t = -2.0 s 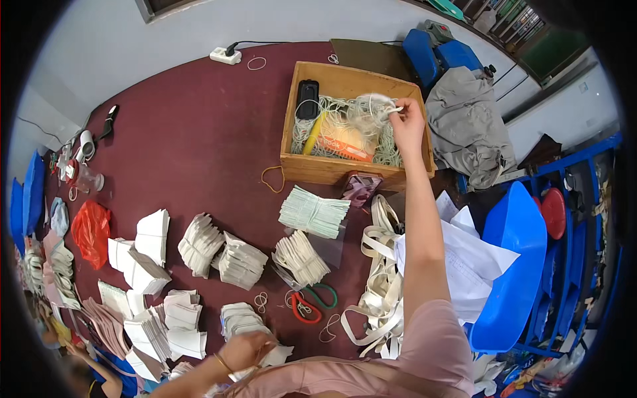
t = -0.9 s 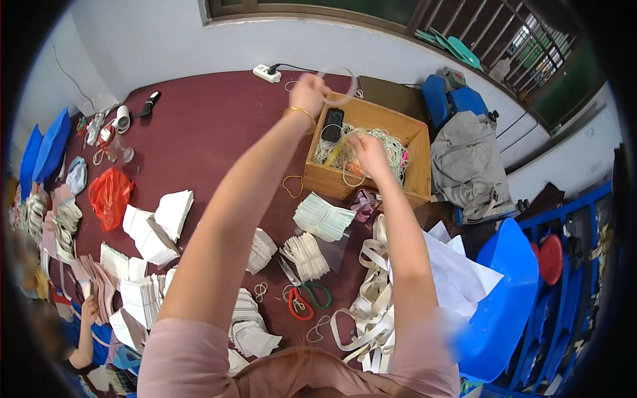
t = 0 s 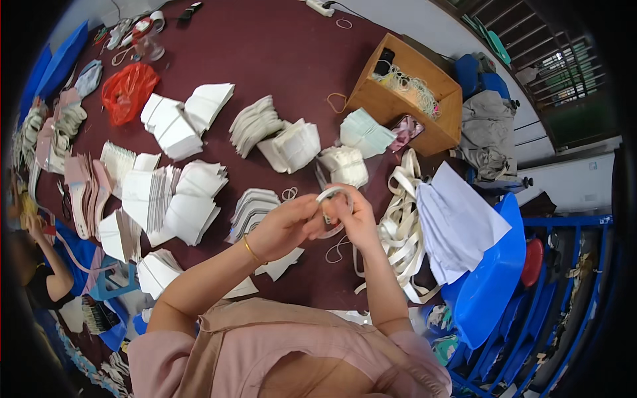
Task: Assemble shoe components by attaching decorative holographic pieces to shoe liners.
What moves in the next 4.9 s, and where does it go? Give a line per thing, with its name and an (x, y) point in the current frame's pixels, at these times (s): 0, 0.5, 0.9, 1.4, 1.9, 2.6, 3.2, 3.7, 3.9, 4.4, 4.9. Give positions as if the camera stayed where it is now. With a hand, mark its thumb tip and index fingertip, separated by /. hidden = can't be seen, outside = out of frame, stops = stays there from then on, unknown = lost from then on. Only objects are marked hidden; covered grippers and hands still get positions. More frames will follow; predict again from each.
thin white tape roll: (333, 207) (296, 305) (295, 341) (315, 331) (315, 326) (310, 322) (315, 316) (330, 326) (353, 326) (335, 307) (299, 321)
white shoe liner piece: (282, 263) (282, 263) (282, 263) (282, 263) (282, 263) (282, 263) (282, 263) (282, 263) (287, 249) (286, 316) (265, 328)
left hand: (314, 202)/(330, 215) (273, 312)/(293, 312) (287, 346)/(306, 345) (300, 341)/(314, 341) (299, 340)/(309, 342) (300, 329)/(311, 331) (297, 317)/(303, 303) (310, 311)/(309, 308) (285, 241)/(284, 226) (293, 292)/(297, 287) (265, 295)/(273, 294)
right hand: (337, 199)/(326, 192) (302, 291)/(300, 278) (308, 328)/(298, 326) (322, 318)/(318, 311) (320, 310)/(318, 303) (319, 311)/(311, 308) (343, 305)/(336, 319) (322, 326)/(332, 307) (341, 309)/(341, 307) (303, 299)/(310, 299) (277, 311)/(270, 312)

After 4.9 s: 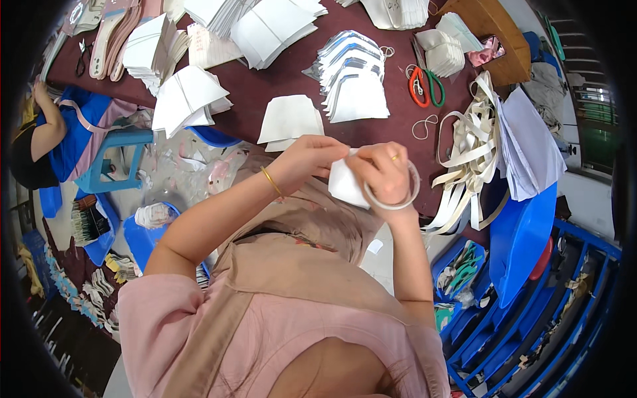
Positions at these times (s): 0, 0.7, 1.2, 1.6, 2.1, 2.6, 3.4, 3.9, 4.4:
thin white tape roll: (392, 185) (399, 214) (422, 169) (421, 191) (434, 192) (453, 237) (443, 295) (428, 247) (421, 227)
white shoe liner piece: (348, 183) (296, 122) (296, 122) (296, 122) (296, 122) (296, 122) hidden hidden hidden
white shoe liner piece: (359, 99) (371, 97) (371, 158) (401, 163) (405, 173) (388, 151) (307, 128) stops
white shoe liner piece: hidden hidden (370, 96) (370, 96) (370, 96) (370, 96) (368, 101) (386, 131) (383, 222)
translucent backing film sheets: hidden (369, 221) (386, 185) (401, 195) (416, 206) (428, 216) hidden hidden hidden
left hand: (342, 149)/(350, 154) (371, 81)/(372, 68) (383, 143)/(384, 135) (394, 150)/(399, 141) (391, 149)/(401, 152) (381, 113)/(383, 113) (374, 91)/(382, 77) (392, 143)/(382, 132) (395, 187)/(393, 183)
right hand: (360, 169)/(355, 165) (362, 191)/(376, 196) (400, 136)/(404, 123) (399, 158)/(405, 155) (407, 169)/(425, 172) (434, 208)/(437, 214) (415, 271)/(431, 281) (400, 214)/(414, 223) (405, 189)/(413, 172)

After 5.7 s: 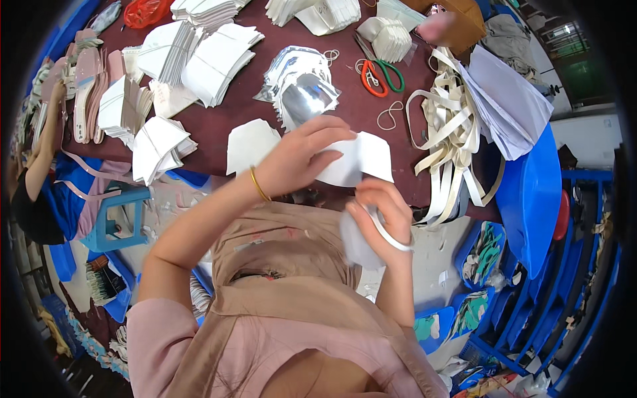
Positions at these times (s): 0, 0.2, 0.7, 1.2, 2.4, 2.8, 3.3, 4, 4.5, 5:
thin white tape roll: (389, 230) (390, 215) (398, 235) (445, 281) (376, 215) (388, 207) (445, 212) (391, 205) (388, 197) (372, 192)
white shoe liner piece: (339, 163) (343, 187) (348, 211) (360, 151) (351, 141) (351, 141) (351, 141) hidden hidden hidden
white shoe liner piece: hidden hidden hidden hidden (353, 169) (340, 186) (326, 153) (258, 145) (270, 145) (258, 139)
white shoe liner piece: hidden hidden hidden hidden hidden (334, 162) (403, 154) (330, 137) (338, 141) (337, 137)
translucent backing film sheets: (358, 239) (351, 237) (334, 233) (397, 274) (339, 230) (348, 231) (408, 212) (366, 237) (369, 222) (347, 212)
left hand: (341, 156)/(352, 135) (350, 177)/(357, 162) (364, 189)/(367, 191) (357, 135)/(353, 120) (340, 176)/(344, 170) (331, 167)/(334, 165) (302, 136)/(307, 127) (331, 126)/(334, 120) (261, 142)/(261, 119) (245, 135)/(239, 130)
right hand: (355, 207)/(364, 201) (359, 181)/(363, 169) (370, 206)/(371, 200) (429, 268)/(437, 269) (332, 200)/(357, 197) (355, 191)/(374, 191) (426, 174)/(436, 184) (352, 185)/(364, 189) (356, 175)/(369, 180) (339, 170)/(351, 175)

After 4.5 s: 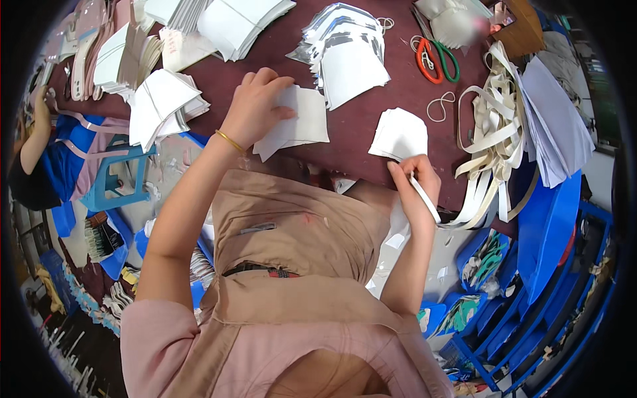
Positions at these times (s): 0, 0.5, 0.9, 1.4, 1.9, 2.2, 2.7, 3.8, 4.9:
thin white tape roll: (424, 198) (406, 186) (406, 187) (404, 186) (405, 187) (403, 186) (407, 175) (446, 110) (413, 147)
white shoe liner piece: (301, 115) (286, 108) (302, 87) (277, 124) (287, 116) stops
white shoe liner piece: (352, 74) (352, 74) (352, 74) (352, 74) (352, 74) (366, 58) (365, 87) (359, 96) (365, 88)
translucent backing film sheets: (398, 221) (375, 204) (375, 205) (374, 205) (375, 207) (373, 203) (349, 169) (412, 148) (393, 175)
left hand: (287, 108)/(290, 81) (269, 98)/(262, 92) (274, 84)/(267, 79) (263, 131)/(251, 107) (331, 75)/(334, 47) (355, 56)/(351, 42) (363, 72)/(363, 63) (356, 67)/(352, 68) (362, 80)/(357, 69)
right hand: (393, 165)/(407, 174) (373, 155)/(386, 163) (373, 152)/(386, 162) (373, 153)/(385, 164) (374, 153)/(386, 164) (373, 151)/(383, 162) (370, 136)/(380, 133) (407, 82)/(419, 88) (368, 120)/(388, 123)

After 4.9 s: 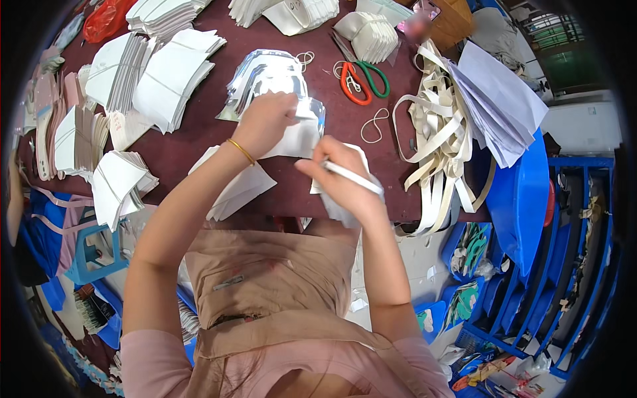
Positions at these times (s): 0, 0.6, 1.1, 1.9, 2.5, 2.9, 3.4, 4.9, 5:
thin white tape roll: (352, 177) (313, 167) (367, 196) (420, 294) (337, 183) (337, 225) (334, 278) (377, 241) (385, 230)
white shoe liner piece: (296, 131) (219, 21) (268, 197) (158, 161) (233, 166) (224, 175) hidden hidden hidden
white shoe liner piece: hidden hidden hidden hidden (317, 110) (317, 110) (317, 110) (310, 257) (307, 247)
translucent backing film sheets: (338, 209) (313, 210) (361, 254) (356, 305) (284, 199) (280, 254) (257, 247) (294, 270) (285, 273)
left hand: (294, 122)/(287, 111) (198, 2)/outside (275, 163)/(283, 151) (138, 172)/(134, 159) (217, 166)/(221, 155) (273, 199)/(273, 186) (232, 172)/(242, 178) (332, 211)/(328, 207) (322, 226)/(320, 218)
right hand: (303, 163)/(323, 161) (280, 151)/(291, 148) (304, 198)/(328, 185) (353, 284)/(377, 287) (273, 177)/(277, 160) (290, 194)/(282, 172) (284, 253)/(289, 257) (343, 206)/(349, 183) (345, 211)/(348, 188)

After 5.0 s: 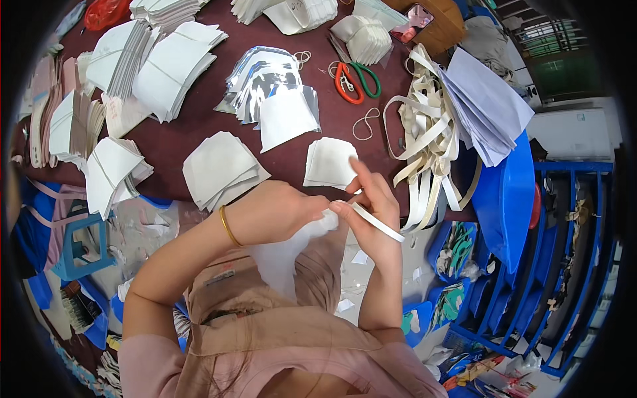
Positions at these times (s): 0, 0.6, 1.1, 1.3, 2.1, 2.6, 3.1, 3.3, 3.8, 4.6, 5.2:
thin white tape roll: (377, 222) (395, 249) (358, 226) (403, 204) (351, 190) (354, 231) (350, 234) (369, 235) (425, 284) (345, 266) (358, 251)
white shoe liner piece: (304, 234) (228, 171) (220, 171) stops
white shoe liner piece: (287, 118) (287, 118) (274, 189) (340, 167) stops
white shoe liner piece: hidden hidden (272, 120) (272, 120) (319, 129) (321, 196) (302, 211) (303, 211) (374, 272) hidden hidden
shiny holographic film piece: hidden hidden hidden hidden (284, 114) (284, 114) (284, 114) (284, 114) (295, 111) (272, 217) (304, 249)
translucent backing film sheets: (279, 264) (335, 237) (329, 267) (357, 236) (311, 213) (312, 268) (312, 272) (315, 263) (386, 299) (314, 289) hidden
left hand: (316, 217)/(313, 210) (200, 157)/(207, 153) (249, 164)/(256, 157) (305, 130)/(305, 116) (306, 134)/(312, 123) (316, 217)/(320, 208) (297, 217)/(305, 220) (287, 201)/(299, 207) (310, 116)/(316, 100) (270, 224)/(279, 205) (304, 223)/(311, 220)
right hand: (338, 203)/(341, 181) (356, 234)/(375, 234) (321, 214)/(341, 213) (357, 187)/(377, 189) (301, 165)/(326, 164) (305, 230)/(323, 222) (298, 232)/(317, 231) (324, 211)/(347, 220) (400, 263)/(411, 266) (292, 250)/(307, 248) (320, 225)/(322, 212)

